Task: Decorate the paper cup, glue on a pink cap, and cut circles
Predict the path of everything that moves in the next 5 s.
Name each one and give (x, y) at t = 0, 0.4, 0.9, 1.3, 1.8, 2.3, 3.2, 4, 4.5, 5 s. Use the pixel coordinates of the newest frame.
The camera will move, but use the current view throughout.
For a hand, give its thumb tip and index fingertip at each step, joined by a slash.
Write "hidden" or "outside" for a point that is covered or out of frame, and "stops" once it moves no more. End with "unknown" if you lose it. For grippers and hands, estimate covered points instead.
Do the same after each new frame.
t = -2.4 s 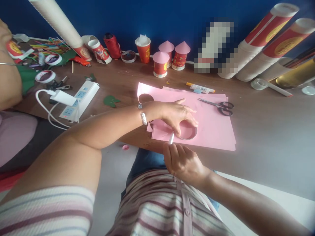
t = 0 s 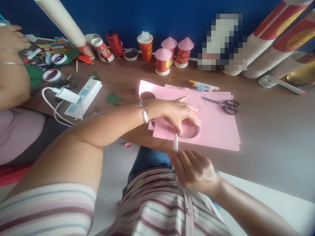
white marker pen: (175, 148) (170, 138) (171, 138) (206, 169) (253, 82) (252, 86) (253, 86) (257, 86) (263, 83) (265, 83)
thin tape roll with red core: (189, 128) (189, 128) (189, 128) (188, 129) (188, 128) (193, 119) (141, 74) (131, 106) (114, 85) (125, 102)
left hand: (180, 133)/(199, 129) (179, 132)/(199, 128) (179, 133)/(197, 129) (180, 133)/(198, 129) (183, 134)/(198, 128) (184, 129)/(206, 116) (144, 84)/(142, 60) (134, 111)/(132, 98) (119, 90)/(112, 73) (126, 104)/(128, 96)
right hand: (173, 154)/(173, 153) (173, 143)/(170, 145) (174, 144)/(170, 149) (199, 189)/(194, 185) (267, 69)/(258, 88) (262, 77)/(259, 87) (266, 78)/(264, 86) (269, 79)/(265, 86) (277, 76)/(263, 86) (274, 78)/(261, 86)

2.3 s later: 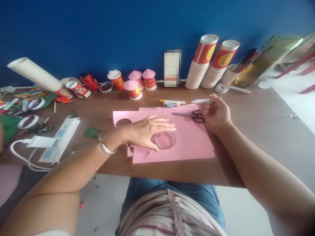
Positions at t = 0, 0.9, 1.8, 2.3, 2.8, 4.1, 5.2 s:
white marker pen: (203, 101) (205, 101) (206, 101) (208, 99) (210, 99) (191, 107) (184, 106)
thin tape roll with red core: (165, 139) (110, 110) (110, 137) (88, 124) (103, 136) stops
left hand: (159, 150)/(176, 133) (116, 117)/(110, 98) (113, 141)/(110, 129) (93, 127)/(85, 113) (103, 138)/(105, 128) (163, 110)/(167, 110) (163, 107)/(166, 107)
right hand: (210, 92)/(211, 99) (213, 92)/(213, 99) (214, 93)/(214, 99) (216, 92)/(212, 99) (214, 94)/(211, 99) (191, 108)/(191, 108) (189, 107)/(189, 105)

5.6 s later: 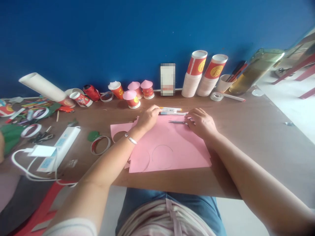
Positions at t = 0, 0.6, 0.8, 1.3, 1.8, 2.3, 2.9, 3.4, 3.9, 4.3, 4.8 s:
pink paper sheet with cutouts: (157, 142) (157, 142) (157, 142) (152, 142) (156, 141) (157, 141) (158, 140) (161, 135) (164, 138) (162, 135) (154, 133)
left hand: (157, 112)/(162, 112) (133, 146)/(135, 141) (130, 151)/(131, 140) (122, 148)/(127, 142) (131, 138)/(123, 143) (132, 151)/(129, 145) (130, 150)/(129, 146) (135, 144)/(134, 138) (139, 145)/(135, 132) (144, 138)/(142, 128) (123, 126)/(114, 125)
right hand: (187, 118)/(185, 119) (191, 122)/(186, 122) (192, 123)/(185, 121) (195, 125)/(184, 120) (194, 124)/(186, 122) (195, 124)/(189, 122) (195, 123)/(188, 120) (189, 122)/(184, 117) (186, 124)/(179, 120) (181, 121)/(181, 119) (177, 139)/(179, 119)

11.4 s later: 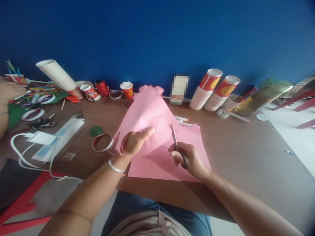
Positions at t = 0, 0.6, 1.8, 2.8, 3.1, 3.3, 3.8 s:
right hand: (170, 152)/(172, 156) (170, 151)/(172, 157) (169, 152)/(172, 158) (169, 154)/(173, 161) stops

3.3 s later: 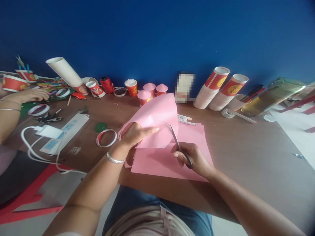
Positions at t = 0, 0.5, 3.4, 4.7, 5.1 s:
pink paper sheet with cutouts: (155, 117) (155, 118) hidden (159, 125) (158, 126)
right hand: (172, 152)/(176, 159) (172, 153)/(177, 160) (172, 160)/(175, 162) (171, 163)/(178, 164) (170, 165)/(177, 165)

